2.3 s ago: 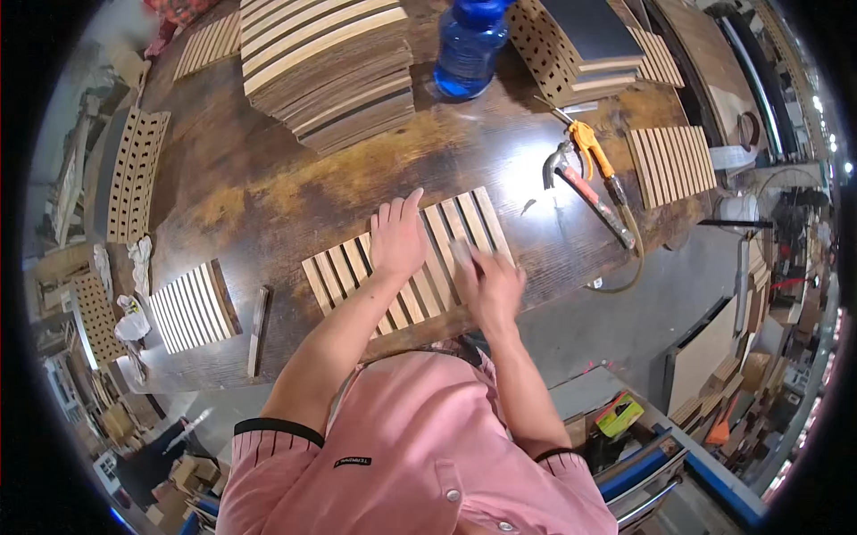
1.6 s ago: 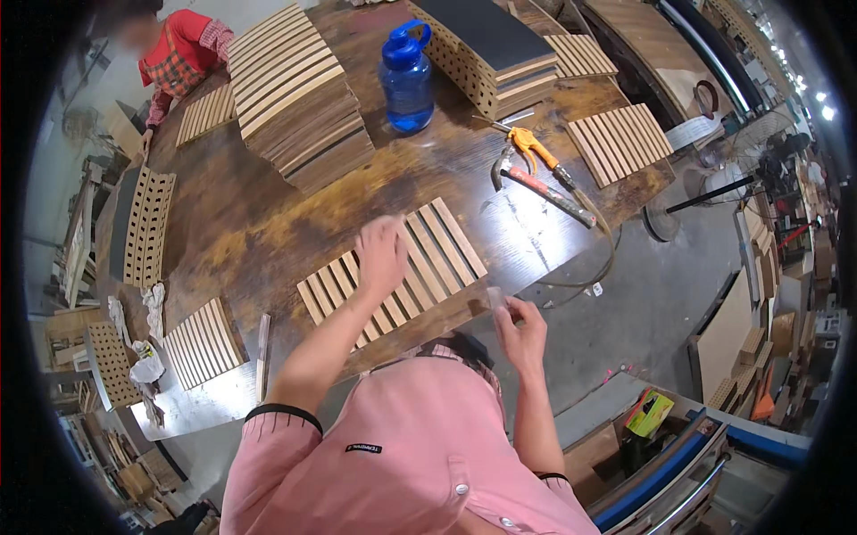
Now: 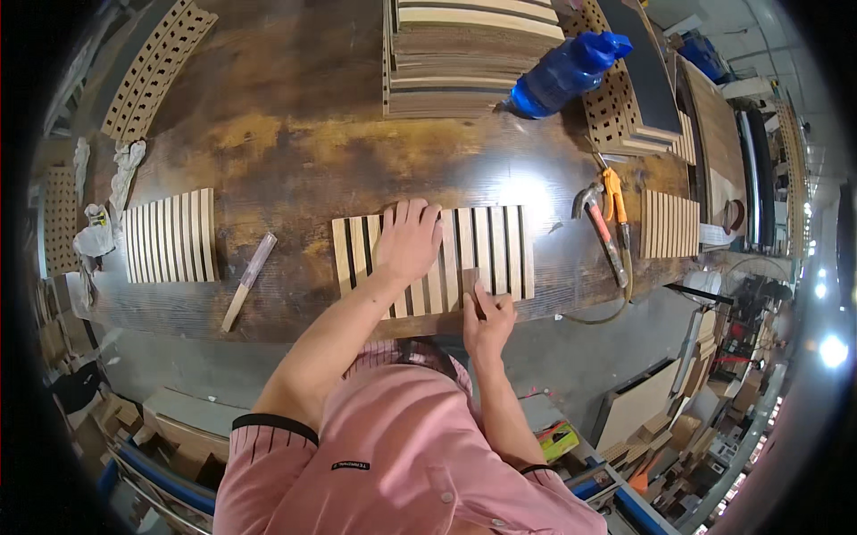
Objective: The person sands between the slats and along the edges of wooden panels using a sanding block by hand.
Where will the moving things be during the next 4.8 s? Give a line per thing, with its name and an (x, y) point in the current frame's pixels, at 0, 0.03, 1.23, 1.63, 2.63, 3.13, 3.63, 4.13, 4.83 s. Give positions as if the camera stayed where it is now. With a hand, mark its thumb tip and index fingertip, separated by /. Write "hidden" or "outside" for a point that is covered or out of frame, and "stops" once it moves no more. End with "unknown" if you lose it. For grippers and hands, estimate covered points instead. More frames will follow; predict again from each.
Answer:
small sanding block: (471, 284) (472, 280) (504, 283) (488, 194) (508, 308) (475, 207) (474, 251) (506, 275) (509, 263)
left hand: (440, 225)/(436, 208) (441, 226)/(437, 209) (442, 222)/(440, 205) (445, 223)/(441, 206) (442, 223)/(439, 206) (445, 221)/(440, 207) (443, 225)/(440, 207) (454, 223)/(455, 203) (459, 220)/(458, 204)
right hand: (469, 282)/(475, 266) (470, 292)/(476, 277) (496, 293)/(508, 279) (484, 209)/(492, 195) (500, 322)/(512, 306) (470, 222)/(477, 204) (471, 263)/(477, 244) (507, 283)/(514, 270) (507, 265)/(518, 258)

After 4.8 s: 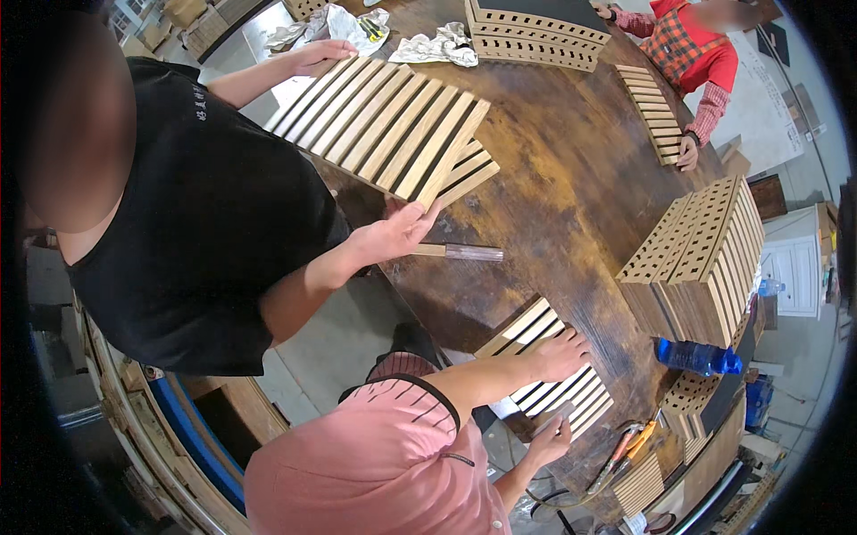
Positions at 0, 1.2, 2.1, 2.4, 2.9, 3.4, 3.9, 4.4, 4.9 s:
small sanding block: (560, 416) (605, 374) (599, 379) (601, 379) (596, 387) (597, 388) (599, 387) (601, 385) (602, 380)
slatted wooden panel: (382, 127) (382, 127) (382, 127) (331, 136) (363, 128) (362, 119) (359, 118) (349, 74) (312, 79)
left hand: (573, 366)/(579, 357) (577, 368)/(579, 357) (379, 183)/(354, 153) (362, 213)/(334, 185) (352, 219)/(328, 191) (350, 220)/(322, 193) (353, 220)/(325, 192) (369, 199)/(335, 167) (404, 183)/(369, 151)
right hand: (561, 416)/(564, 418) (608, 374)/(612, 371) (600, 380)/(606, 377) (605, 381)/(609, 379) (601, 388)/(606, 388) (600, 388)/(603, 389) (602, 388)/(607, 389) (603, 384)/(609, 384) (605, 379)/(611, 379)

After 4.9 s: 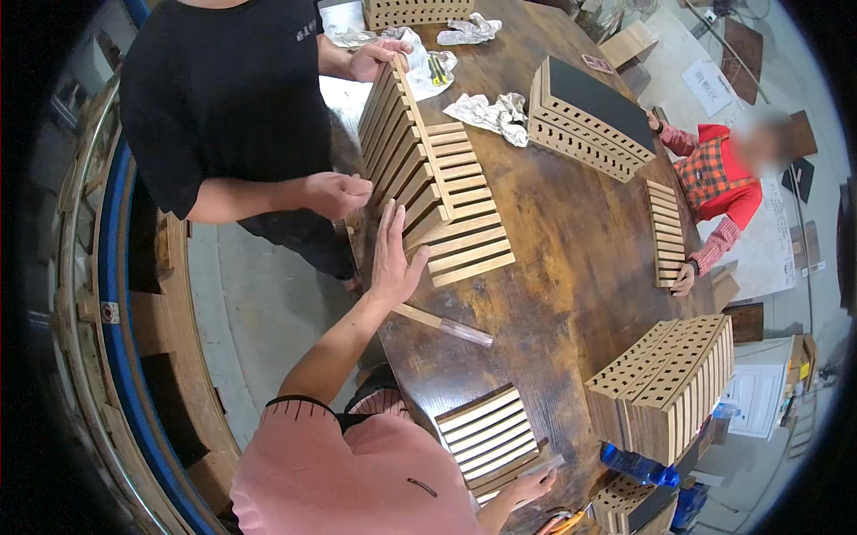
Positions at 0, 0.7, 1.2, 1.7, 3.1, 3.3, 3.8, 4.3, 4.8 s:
small sanding block: (545, 467) (547, 466) (548, 466) (548, 465) (546, 465) (545, 465) (547, 465) (524, 483) (492, 501)
slatted wooden panel: (404, 154) (401, 149) (399, 149) (402, 149) (387, 139) (386, 138) (421, 165) (382, 153) (382, 153)
left hand: (424, 247)/(402, 205) (418, 250)/(404, 221) (412, 247)/(414, 230) (414, 248)/(388, 210) (415, 227)/(417, 200) (415, 225)/(417, 217) (497, 295)/(503, 279) (516, 497)/(523, 484) outside
right hand: (548, 468)/(552, 468) (551, 467)/(557, 466) (552, 467)/(559, 464) (553, 466)/(559, 464) (551, 467)/(556, 467) (549, 467)/(555, 467) (552, 468)/(556, 467) (538, 482)/(544, 480) (491, 505)/(498, 501)

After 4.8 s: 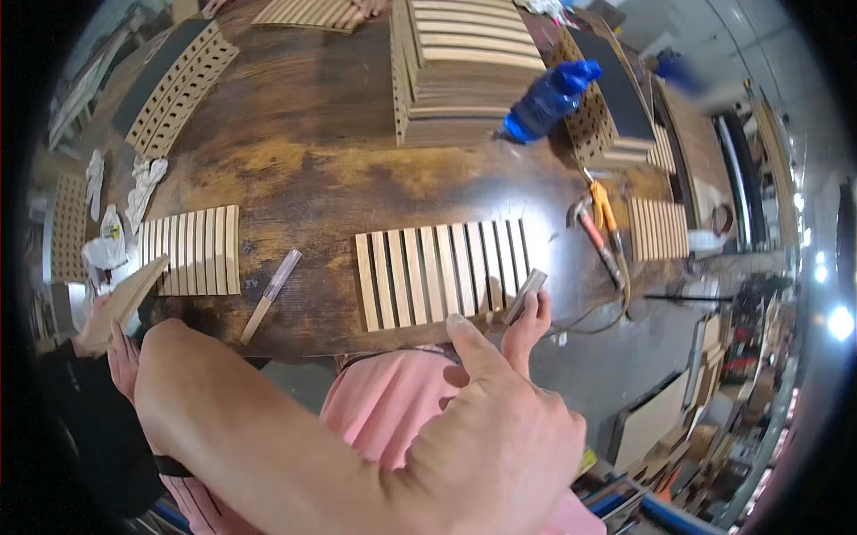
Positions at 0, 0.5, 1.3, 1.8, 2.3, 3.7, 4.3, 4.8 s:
small sanding block: (528, 292) (540, 308) (492, 221) (495, 349) (516, 281) (490, 350) (469, 229) (475, 269)
left hand: (436, 468)/(450, 446) (457, 269)/(455, 249) (441, 247)/(441, 224) (437, 242)/(438, 220) (462, 245)/(455, 224) (442, 246)/(440, 223) stops
right hand: (532, 295)/(533, 284) (544, 312)/(548, 304) (493, 226)/(500, 222) (496, 351)/(499, 347) (507, 286)/(522, 275) (484, 359)/(489, 342) (465, 241)/(472, 225) (470, 273)/(477, 257)

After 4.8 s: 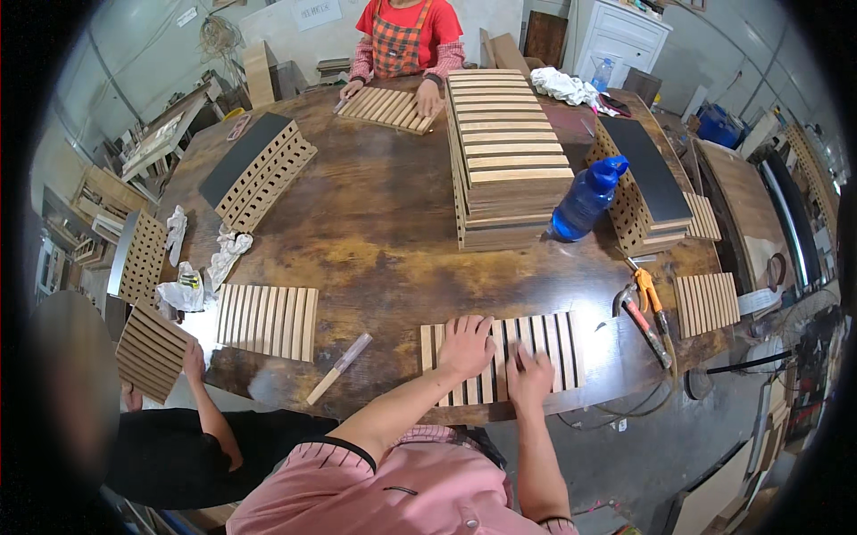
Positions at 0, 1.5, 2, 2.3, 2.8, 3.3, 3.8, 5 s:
small sanding block: (517, 356) (514, 369) (526, 377) (519, 325) (525, 360) (530, 413) (513, 360) (497, 327)
left hand: (489, 339)/(488, 318) (482, 335)/(483, 314) (485, 336)/(484, 314) (485, 334)/(484, 312) (486, 333)/(486, 311) (486, 334)/(487, 313) (485, 329)/(482, 306) (472, 333)/(472, 317)
right hand: (513, 360)/(519, 345) (510, 373)/(517, 358) (525, 383)/(532, 372) (520, 327)/(526, 321) (524, 362)/(529, 351) (529, 413)/(536, 401) (509, 367)/(519, 351) (497, 336)/(502, 319)

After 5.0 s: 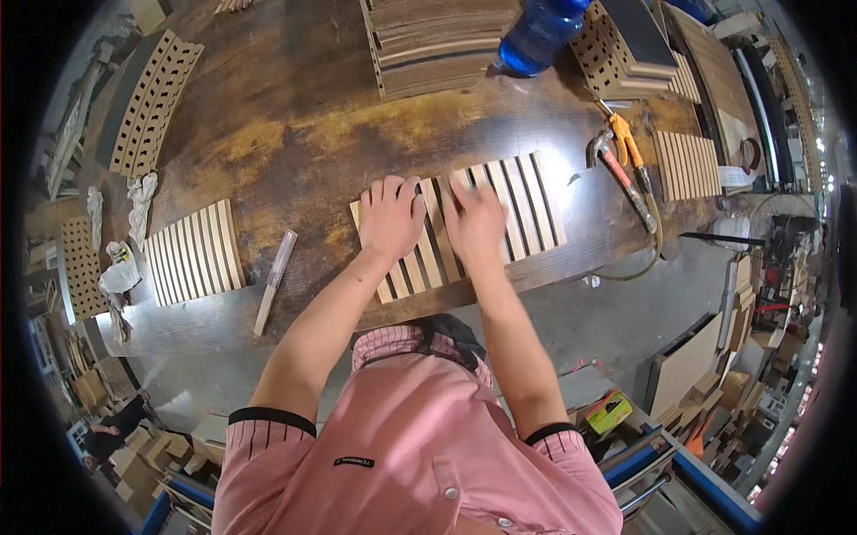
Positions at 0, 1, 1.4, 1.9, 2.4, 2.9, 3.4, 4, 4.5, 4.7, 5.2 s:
small sanding block: (447, 189) (444, 158) (491, 286) (468, 201) (464, 205) (472, 222) (489, 267) (452, 254) (450, 219) stops
right hand: (449, 200)/(452, 178) (445, 171)/(449, 152) (490, 298)/(497, 278) (471, 207)/(478, 193) (470, 213)/(476, 202) (474, 231)/(478, 215) (490, 277)/(497, 261) (453, 263)/(457, 248) (449, 230)/(454, 208) stops

